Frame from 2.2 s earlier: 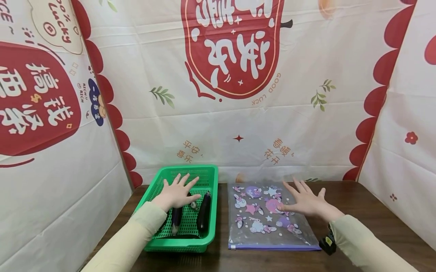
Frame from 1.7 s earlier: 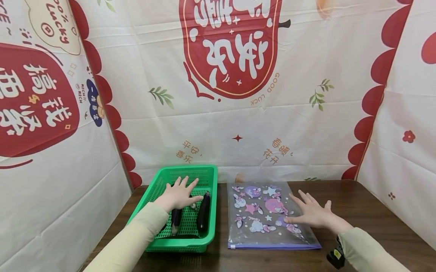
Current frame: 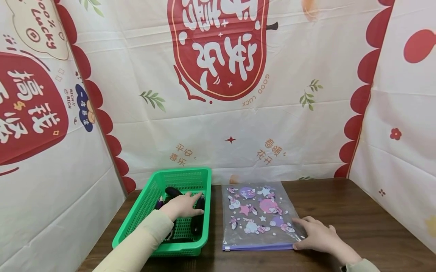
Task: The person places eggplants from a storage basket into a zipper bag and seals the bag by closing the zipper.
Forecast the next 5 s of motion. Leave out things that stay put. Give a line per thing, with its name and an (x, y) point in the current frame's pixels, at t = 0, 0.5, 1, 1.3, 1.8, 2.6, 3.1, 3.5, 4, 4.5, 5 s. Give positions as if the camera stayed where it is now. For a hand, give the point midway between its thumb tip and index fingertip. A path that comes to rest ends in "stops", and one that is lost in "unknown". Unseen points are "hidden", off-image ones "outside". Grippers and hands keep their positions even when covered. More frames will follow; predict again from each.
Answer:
dark purple eggplant: (197, 216) (197, 216) (197, 216) (197, 217) (196, 217) (194, 215) (193, 215) (192, 214) (191, 212) (188, 209) (187, 204)
left hand: (210, 203) (209, 210) (210, 214) (208, 219) (209, 219) (205, 220) (204, 221) (204, 221) (203, 217) (201, 214) (199, 210)

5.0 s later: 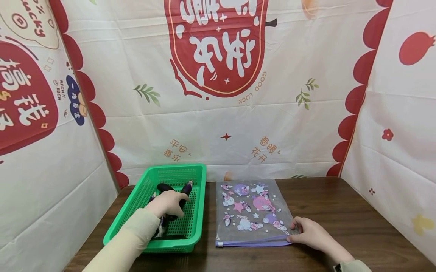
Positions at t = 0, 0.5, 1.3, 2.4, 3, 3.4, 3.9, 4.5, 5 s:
dark purple eggplant: (181, 201) (181, 198) (180, 197) (184, 198) (186, 201) (187, 201) (188, 201) (192, 201) (194, 200)
left hand: (193, 207) (192, 205) (192, 205) (194, 209) (197, 211) (198, 210) (199, 210) (202, 210) (204, 209)

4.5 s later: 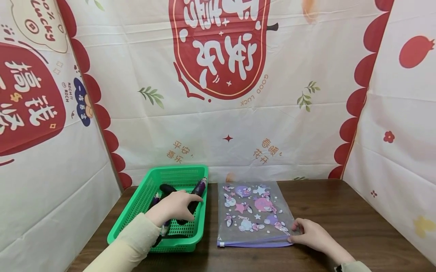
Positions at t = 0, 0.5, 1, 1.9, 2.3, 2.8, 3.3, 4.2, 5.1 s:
dark purple eggplant: (194, 201) (196, 200) (199, 199) (207, 200) (211, 203) (217, 206) (225, 212) (241, 235) (262, 250)
left hand: (204, 210) (206, 209) (209, 208) (217, 209) (221, 212) (228, 217) (236, 223) (252, 250) (269, 268)

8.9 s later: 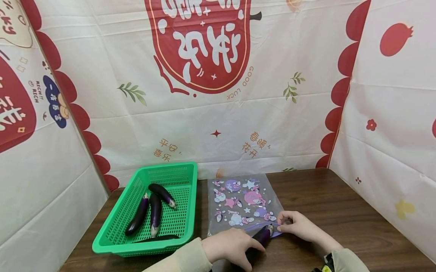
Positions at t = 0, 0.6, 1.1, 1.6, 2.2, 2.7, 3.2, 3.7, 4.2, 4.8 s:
dark purple eggplant: (255, 245) (256, 244) (255, 244) (256, 242) (258, 239) (260, 238) (261, 238) (261, 238) (264, 233) (265, 229)
left hand: (264, 261) (265, 261) (265, 260) (268, 256) (271, 252) (274, 248) (275, 247) (271, 248) (268, 243) (269, 241)

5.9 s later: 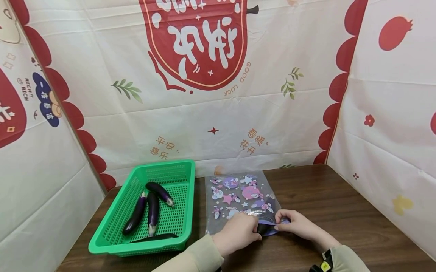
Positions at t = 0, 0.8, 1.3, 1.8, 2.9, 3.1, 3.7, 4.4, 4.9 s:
left hand: (264, 236) (267, 236) (275, 237) (277, 237) (277, 250) (278, 253) (277, 256) (269, 243) (256, 228)

